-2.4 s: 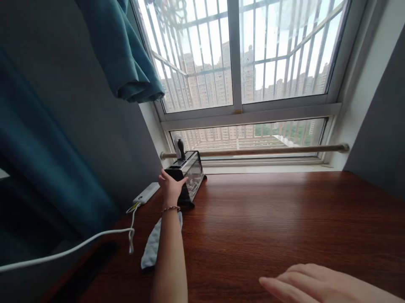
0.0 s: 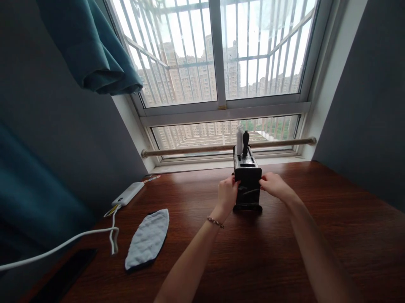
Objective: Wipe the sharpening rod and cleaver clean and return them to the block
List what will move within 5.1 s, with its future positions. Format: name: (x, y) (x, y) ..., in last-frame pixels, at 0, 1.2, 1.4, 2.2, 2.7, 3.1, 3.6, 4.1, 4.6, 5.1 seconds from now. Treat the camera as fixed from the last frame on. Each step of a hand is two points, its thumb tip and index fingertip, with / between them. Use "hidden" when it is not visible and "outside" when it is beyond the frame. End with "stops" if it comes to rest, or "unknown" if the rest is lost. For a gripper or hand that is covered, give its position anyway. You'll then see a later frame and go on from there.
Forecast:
black knife block: (247, 181) (267, 182) stops
white and black cloth: (147, 239) (175, 213) (179, 209) (303, 204) (366, 200) (369, 194) (336, 169) (325, 154) (299, 164) (269, 168)
black-handled sharpening rod: (246, 145) (260, 143) (260, 143) (260, 143) (259, 144) (260, 136) (255, 115) (247, 111) (249, 162) (250, 167)
cleaver with white-wrapped handle: (239, 143) (254, 141) stops
right hand: (260, 181)/(260, 188) (280, 230)/(264, 201) (261, 210)/(252, 190) (271, 179)/(283, 190) (332, 173)/(337, 188) (329, 168)/(330, 184) (317, 152)/(312, 164) (304, 151)/(297, 145) (277, 162)/(276, 154) (275, 160)/(271, 156)

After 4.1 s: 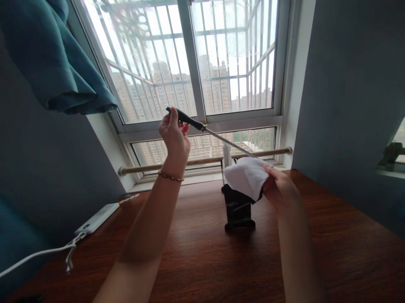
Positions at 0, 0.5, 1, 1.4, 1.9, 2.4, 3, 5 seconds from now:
white and black cloth: (247, 178) (228, 189) (222, 191) (235, 177) (199, 197) (202, 204) (206, 193) (228, 201)
black-handled sharpening rod: (209, 130) (214, 180) (214, 185) (195, 173) (207, 174) (214, 171) (223, 182) (220, 185)
left hand: (173, 106)/(177, 117) (182, 187)/(180, 187) (198, 207)/(199, 215) (185, 195)/(188, 203) (197, 199)/(196, 211) (194, 199)/(195, 193) (202, 210)/(204, 214) (197, 210)/(199, 205)
right hand: (262, 167)/(257, 161) (236, 179)/(236, 172) (233, 178)/(230, 174) (249, 175)/(242, 171) (201, 194)/(204, 188) (201, 194)/(207, 187) (204, 194)/(207, 188) (225, 178)/(226, 177)

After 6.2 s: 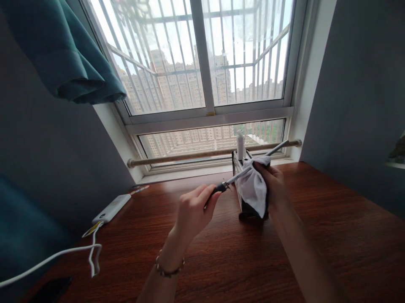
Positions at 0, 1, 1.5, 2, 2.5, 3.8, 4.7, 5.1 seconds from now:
white and black cloth: (254, 185) (235, 188) (235, 198) (234, 197) (232, 185) (269, 171) (275, 165) (274, 169)
black-handled sharpening rod: (240, 175) (229, 171) (244, 167) (234, 172) (231, 172) (229, 184) (225, 184) (233, 186)
left hand: (218, 195)/(218, 191) (213, 189)/(220, 204) (224, 198)/(223, 197) (212, 192)/(218, 212) (218, 195)/(217, 201) (203, 205)/(203, 203) (197, 203)/(192, 199) (213, 206)/(206, 211)
right hand: (251, 166)/(249, 166) (233, 184)/(234, 187) (228, 181)/(226, 182) (229, 189)/(228, 192) (230, 183)/(230, 180) (275, 155)/(278, 154) (276, 156)/(281, 153) (283, 154)/(283, 154)

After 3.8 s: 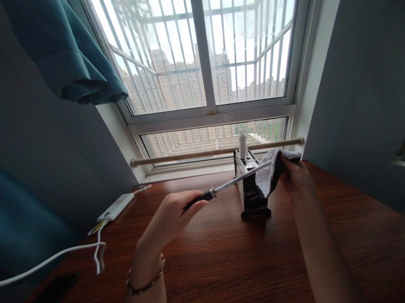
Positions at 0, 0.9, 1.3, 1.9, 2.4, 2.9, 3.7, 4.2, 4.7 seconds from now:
white and black cloth: (272, 170) (278, 163) (277, 168) (236, 192) (246, 187) (254, 183) (292, 166) (286, 169) (284, 168)
black-handled sharpening rod: (231, 183) (227, 183) (236, 185) (243, 174) (246, 174) (255, 173) (251, 185) (243, 184) (242, 185)
left hand: (205, 204)/(205, 202) (200, 202)/(194, 198) (216, 205)/(209, 210) (221, 199)/(220, 200) (230, 197)/(230, 211) (238, 199)/(238, 213) (226, 208)/(223, 207) (216, 209)/(214, 210) (215, 209)/(212, 210)
right hand: (278, 154)/(281, 153) (279, 155)/(284, 151) (286, 153)/(286, 152) (231, 184)/(232, 177) (238, 191)/(237, 182) (252, 180)/(253, 174) (301, 151)/(301, 148) (294, 152)/(294, 149) (292, 150)/(288, 150)

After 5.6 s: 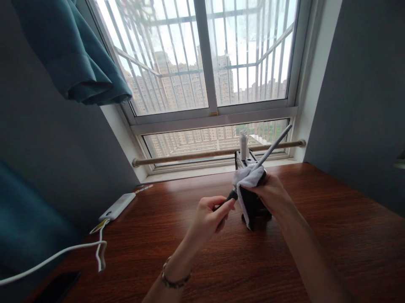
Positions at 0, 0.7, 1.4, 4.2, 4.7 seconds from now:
white and black cloth: (248, 186) (253, 191) (267, 227) (247, 243) (247, 243)
black-handled sharpening rod: (252, 172) (249, 184) (223, 184) (257, 125) (250, 147)
left hand: (235, 200)/(234, 213) (231, 199)/(245, 209) (215, 205)/(218, 210) unknown
right hand: (241, 184)/(244, 181) (249, 193)/(252, 190) (264, 219)/(259, 220) (252, 118)/(255, 112) (248, 156)/(249, 152)

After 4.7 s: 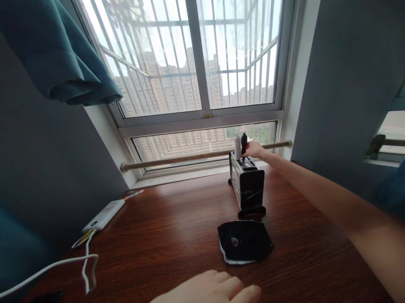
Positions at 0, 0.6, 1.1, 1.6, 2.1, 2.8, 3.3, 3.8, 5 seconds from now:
white and black cloth: (244, 242) (244, 242) (244, 242) (244, 242) (245, 238) (250, 235) (244, 206) (276, 187) (240, 175)
cleaver with white-wrapped handle: (238, 147) (238, 147) (238, 147) (239, 143) (231, 117) (206, 184) (207, 181) (236, 182) (222, 188)
right hand: (243, 156)/(243, 152) (250, 155)/(249, 150) (242, 260)/(232, 246) (246, 263)/(235, 249) (247, 259)/(236, 247) (256, 217)/(247, 217) (251, 181)/(246, 179) (275, 164)/(274, 163) (243, 189)/(233, 182)

